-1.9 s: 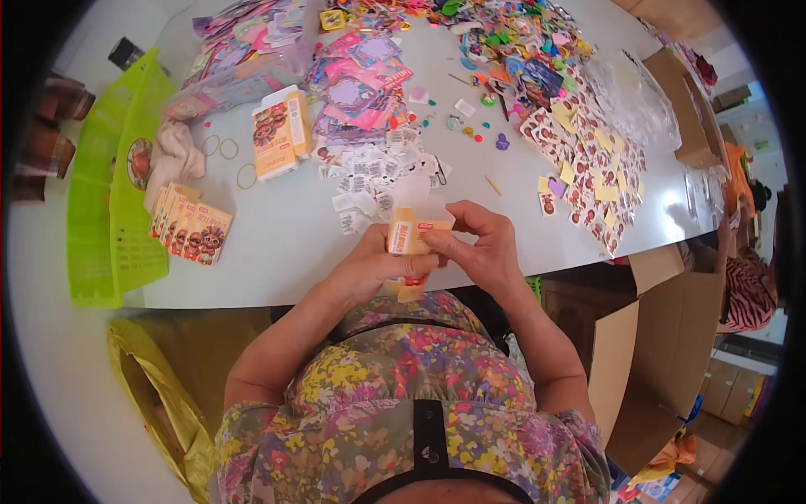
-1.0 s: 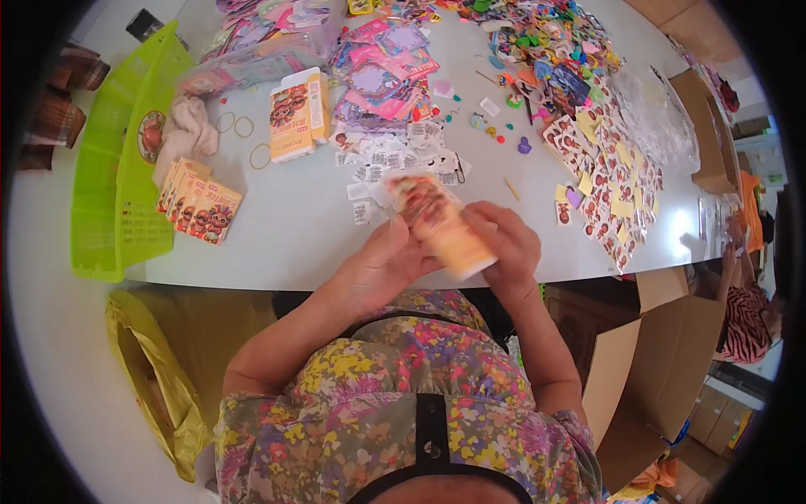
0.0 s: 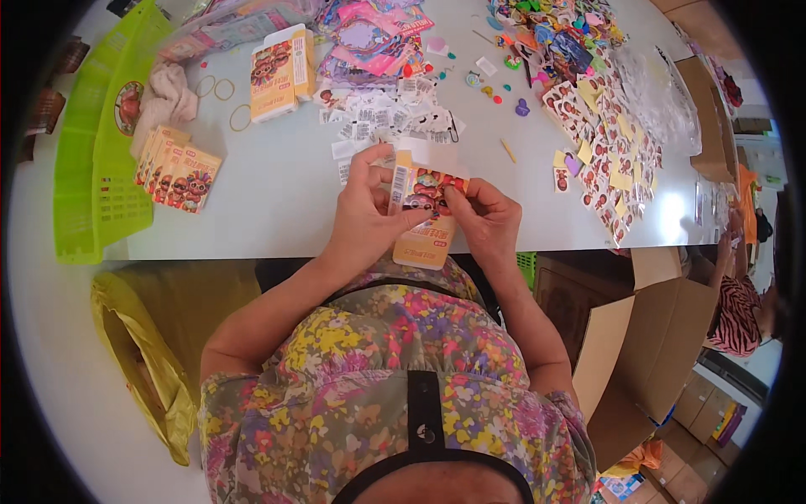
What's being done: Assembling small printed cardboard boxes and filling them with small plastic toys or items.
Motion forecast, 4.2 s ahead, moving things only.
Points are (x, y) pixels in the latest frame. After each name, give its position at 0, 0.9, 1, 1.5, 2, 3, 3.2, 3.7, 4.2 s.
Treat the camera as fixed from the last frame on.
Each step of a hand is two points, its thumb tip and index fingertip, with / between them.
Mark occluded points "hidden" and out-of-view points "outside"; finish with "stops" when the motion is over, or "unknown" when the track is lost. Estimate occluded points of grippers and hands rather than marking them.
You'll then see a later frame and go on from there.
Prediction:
yellow printed cardboard box: (426, 212) (417, 235) (416, 238) (413, 243) (437, 195) (394, 200) (394, 201) (412, 214) (355, 237)
cartoon doll sticker: hidden hidden hidden hidden hidden (568, 119) (572, 115) (581, 116) (385, 168)
left hand: (422, 208)/(404, 155) (410, 200)/(408, 187) (409, 198)/(406, 189) (402, 209)/(404, 201) (399, 224)/(407, 174) (405, 252)/(400, 183) (406, 250)/(401, 182) (407, 253)/(404, 182) (373, 278)/(358, 206)
right hand: (449, 195)/(444, 188) (442, 201)/(440, 194) (444, 202)/(441, 196) (439, 212)/(434, 212) (464, 204)/(461, 188) (570, 123)/(573, 118) (574, 119)/(575, 111) (580, 114)/(578, 111) (392, 178)/(383, 161)

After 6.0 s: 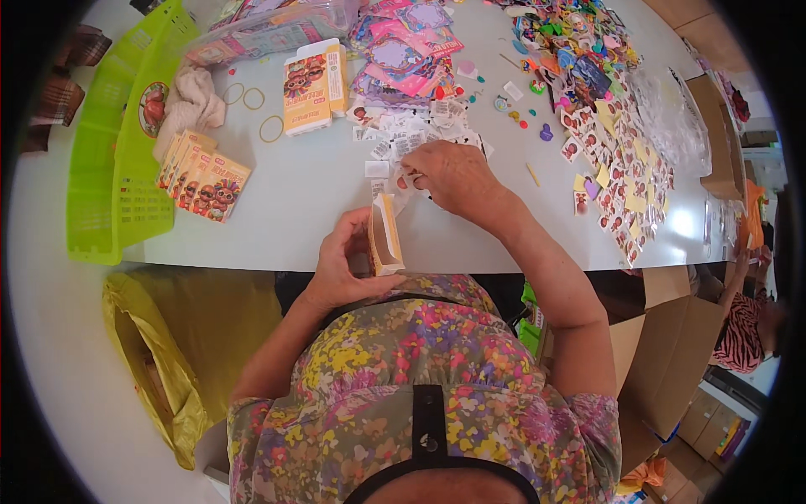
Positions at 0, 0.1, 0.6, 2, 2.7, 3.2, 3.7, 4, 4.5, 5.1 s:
yellow printed cardboard box: (383, 234) (383, 235) (379, 216) (387, 204) (382, 201) (378, 197) (380, 189) (395, 186) (381, 185) (371, 184)
cartoon doll sticker: (411, 178) (412, 178) (447, 147) (451, 161) (447, 159) (441, 155) (450, 147) (426, 162) (402, 171) hidden
small white barcode packet: hidden hidden (439, 144) (446, 169) (447, 173) (447, 167) (464, 135) (437, 174) hidden hidden
left hand: (400, 283)/(382, 212) (400, 284)/(382, 213) (401, 260)/(374, 193) (405, 235)/(373, 176) (398, 233)/(368, 173) (398, 229)/(365, 172) (397, 216)/(362, 165) (405, 202)/(373, 160) (398, 201)/(361, 163) (391, 201)/(344, 156)
right hand: (419, 176)/(418, 179) (420, 176)/(419, 178) (447, 151)/(447, 148) (451, 159)/(469, 150) (450, 161)/(445, 156) (448, 151)/(446, 156) (459, 147)/(457, 142) (439, 163)/(442, 152) (423, 177)/(421, 170) (398, 72)/(409, 61)

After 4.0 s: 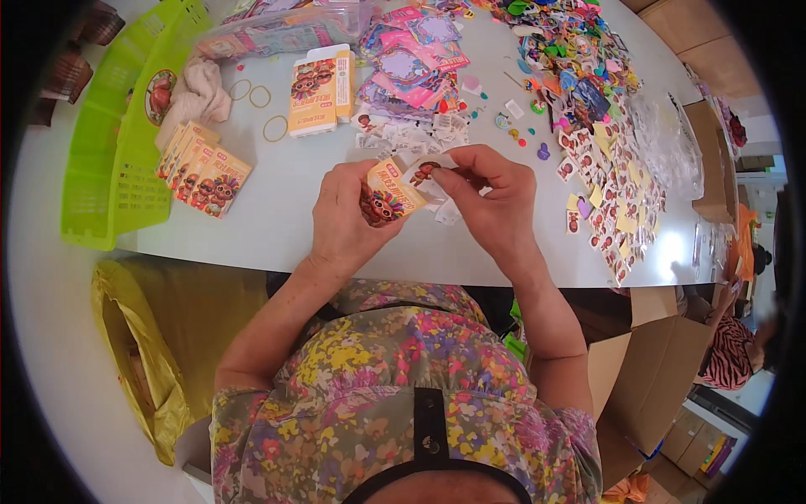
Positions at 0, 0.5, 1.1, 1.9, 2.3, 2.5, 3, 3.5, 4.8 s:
yellow printed cardboard box: (392, 193) (378, 192) (366, 189) (386, 195) (393, 207) (397, 196) (396, 202) (387, 206) (428, 186)
cartoon doll sticker: (426, 171) (401, 179) hidden hidden hidden hidden hidden hidden hidden
purple and pink card packet: (401, 67) (401, 67) (401, 66) (419, 180) (429, 184) (437, 169) (428, 181) (399, 196) (445, 176)
small translucent toy: hidden hidden hidden hidden hidden hidden hidden (574, 46) (515, 145)
left hand: (400, 210)/(373, 166) (394, 208)/(360, 168) (386, 208)/(343, 160) (397, 212)/(369, 168) (403, 222)/(379, 179) (408, 215)/(384, 169) (406, 222)/(389, 171) (401, 227)/(375, 168) (436, 209)/(409, 157)
right hand: (438, 173)/(442, 162) (421, 186)/(420, 179) (401, 81)/(413, 71) (458, 177)/(445, 169) (440, 177)/(443, 165) (438, 171)/(448, 164) (428, 184)/(448, 179) (566, 51)/(563, 49) (514, 155)/(511, 133)

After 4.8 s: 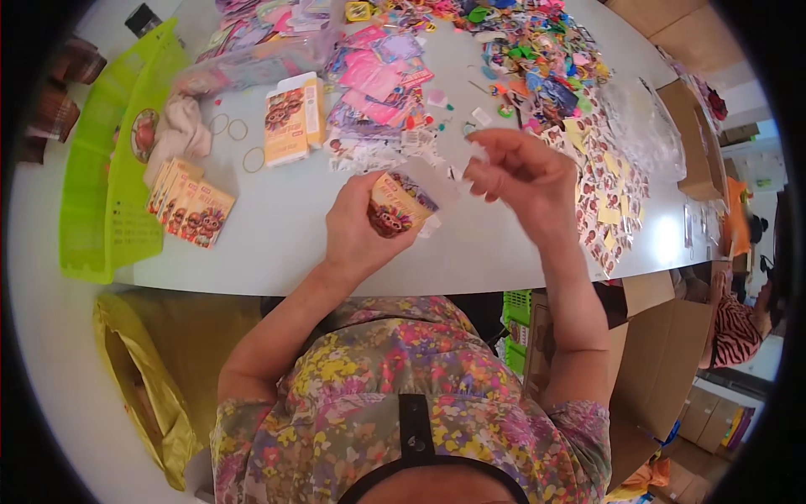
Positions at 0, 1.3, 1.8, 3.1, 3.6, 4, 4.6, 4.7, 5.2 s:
yellow printed cardboard box: (401, 203) (392, 272) (393, 279) (219, 217) (217, 229) stops
yellow printed cardboard box: (291, 120) (291, 120) (291, 120) (291, 120) (293, 123) (292, 118) (341, 199) (344, 205) (409, 160)
flat yellow box blanks: hidden hidden hidden hidden hidden (287, 128) (337, 224) (340, 233) (311, 168)
purple and pink card packet: (414, 192) (394, 246) hidden hidden hidden hidden hidden hidden hidden
left hand: (412, 224)/(380, 177) (389, 280)/(376, 238) (381, 255)/(378, 244) (217, 217)/(209, 200) (249, 241)/(211, 219) (274, 179)/(290, 177) (327, 236)/(349, 194) (324, 234)/(363, 193) (293, 145)/(321, 150)
right hand: (475, 164)/(471, 143) (412, 252)/(411, 235) (413, 255)/(406, 247) (411, 230)/(403, 200) (313, 166)/(299, 132) (326, 151)/(310, 132) (370, 187)/(367, 189) (374, 196)/(370, 198) (446, 155)/(430, 163)

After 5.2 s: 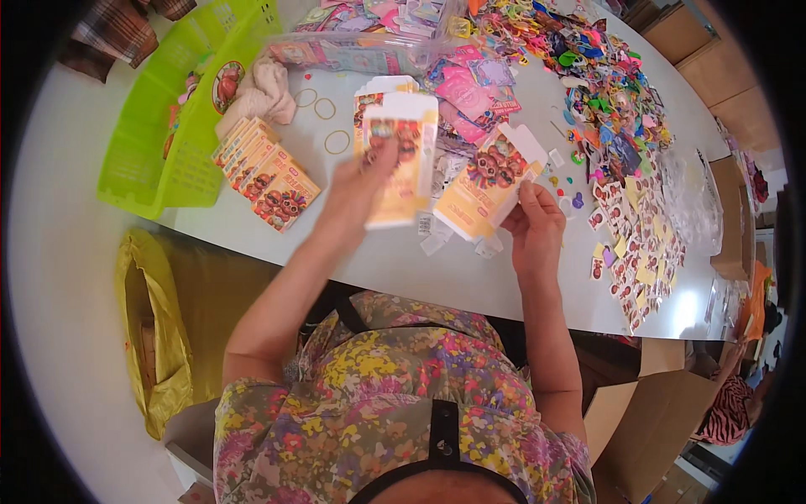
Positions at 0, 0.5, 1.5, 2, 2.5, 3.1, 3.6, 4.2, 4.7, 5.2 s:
yellow printed cardboard box: (490, 181) (471, 224) (459, 266) (453, 287) (454, 293) (483, 256) (465, 260) (466, 270) (486, 246) (484, 245)
flat yellow box blanks: (398, 164) (382, 111) stops
cartoon doll sticker: hidden hidden hidden hidden hidden hidden hidden (538, 177) (556, 202) (516, 231)
left hand: (389, 137)/(409, 149) (446, 181)/(433, 143) (457, 276)/(444, 219) (444, 255)/(444, 245) (449, 254)/(448, 243) (443, 275)/(451, 227) (458, 304)/(466, 215) (451, 313)/(467, 246) (478, 273)/(480, 214) (468, 261)/(483, 214)
right hand: (523, 185)/(507, 189) (510, 210)/(498, 217) (482, 264)/(491, 236) (475, 259)/(474, 243) (474, 269)/(471, 262) (511, 254)/(507, 247) (562, 209)/(573, 206) (541, 180)/(548, 169) (548, 201)/(551, 188) (528, 234)/(530, 225)

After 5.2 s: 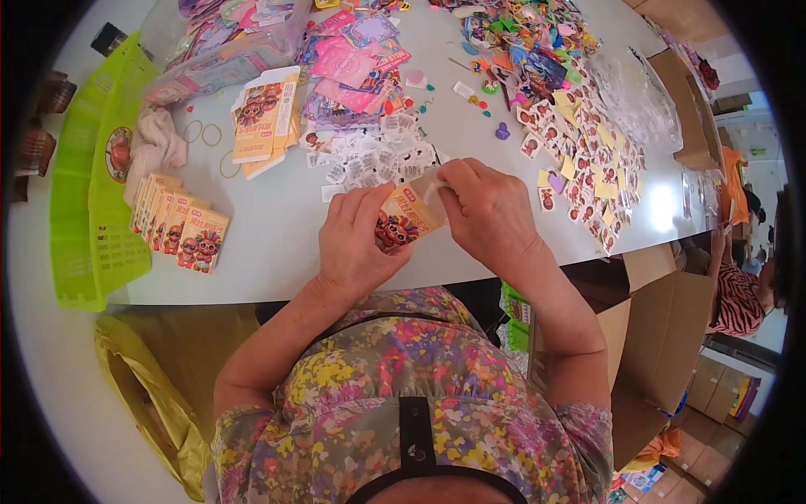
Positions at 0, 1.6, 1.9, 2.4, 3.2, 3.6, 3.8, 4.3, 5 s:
blue plastic toy: hidden hidden (511, 65) (507, 61) (485, 124) (474, 120) (482, 107) (417, 198) (480, 169)
left hand: (398, 237)/(393, 185) (408, 256)/(390, 199) (406, 254)/(389, 199) (406, 250)/(390, 199) (407, 246)/(389, 192) (407, 244)/(388, 190) (403, 236)/(379, 185) (404, 236)/(381, 187) (403, 238)/(370, 184)
right hand: (451, 190)/(449, 180) (462, 42)/(462, 28) (515, 72)/(511, 65) (499, 68)/(506, 63) (502, 111)/(498, 94) (482, 132)/(486, 115) (492, 121)/(492, 109) (443, 197)/(436, 186) (485, 125)/(458, 120)

